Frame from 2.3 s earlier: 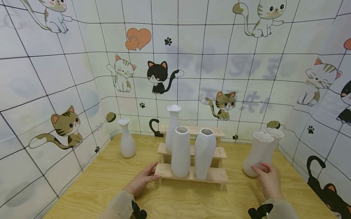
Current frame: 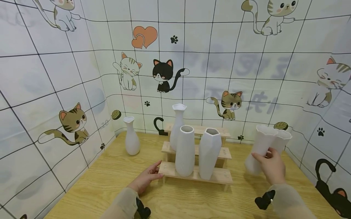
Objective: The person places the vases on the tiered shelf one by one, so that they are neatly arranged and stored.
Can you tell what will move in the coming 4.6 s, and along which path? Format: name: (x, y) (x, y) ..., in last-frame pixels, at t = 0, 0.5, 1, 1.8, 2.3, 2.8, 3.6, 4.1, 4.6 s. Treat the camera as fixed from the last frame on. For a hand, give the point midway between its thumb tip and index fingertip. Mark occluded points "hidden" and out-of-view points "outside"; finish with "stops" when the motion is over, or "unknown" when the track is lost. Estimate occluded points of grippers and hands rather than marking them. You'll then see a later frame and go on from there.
white ruffled-rim vase: (261, 149) (256, 139) (246, 131) (231, 128) (226, 128) (223, 127) (220, 126) stops
right hand: (263, 150) (257, 139) (248, 131) (233, 129) (228, 129) (225, 128) (222, 130) stops

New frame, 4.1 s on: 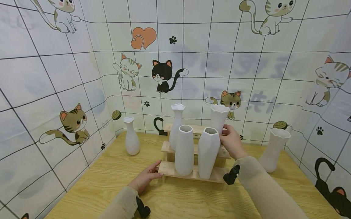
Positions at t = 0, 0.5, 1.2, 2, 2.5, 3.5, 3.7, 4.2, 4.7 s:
right hand: (220, 129) (220, 129) (226, 132) (275, 144) (279, 147) (276, 146) stops

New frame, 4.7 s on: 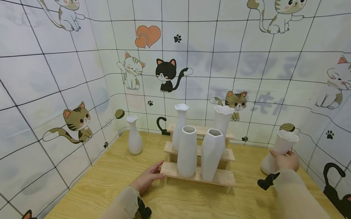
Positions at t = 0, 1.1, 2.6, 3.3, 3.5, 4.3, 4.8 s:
white ruffled-rim vase: (280, 151) (267, 130) (245, 109) (237, 107) (235, 106) (229, 104) (226, 102)
right hand: (281, 150) (269, 127) (246, 106) (238, 104) (235, 104) (231, 106) (228, 107)

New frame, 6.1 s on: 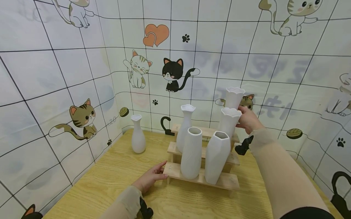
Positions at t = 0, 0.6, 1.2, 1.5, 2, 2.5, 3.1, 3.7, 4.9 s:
left hand: (169, 167) (169, 168) (170, 167) (170, 167) (170, 167) (169, 167) (145, 145) (136, 134) (141, 138)
right hand: (235, 109) (242, 116) (254, 135) (253, 148) (244, 170) (238, 178) stops

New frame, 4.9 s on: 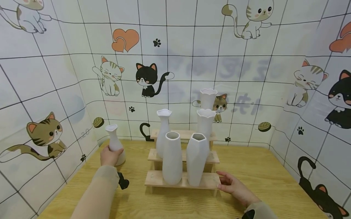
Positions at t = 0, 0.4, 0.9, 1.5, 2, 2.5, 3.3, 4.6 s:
white narrow-necked bulb vase: (116, 145) (116, 146) (115, 143) (122, 135) (132, 125) (139, 115) (147, 112) (156, 111)
left hand: (118, 148) (119, 149) (119, 145) (127, 136) (135, 127) (143, 118) (151, 114) (159, 115)

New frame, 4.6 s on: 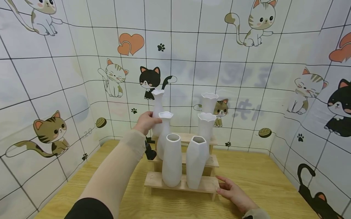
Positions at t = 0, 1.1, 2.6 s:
white narrow-necked bulb vase: (158, 113) (164, 109) hidden

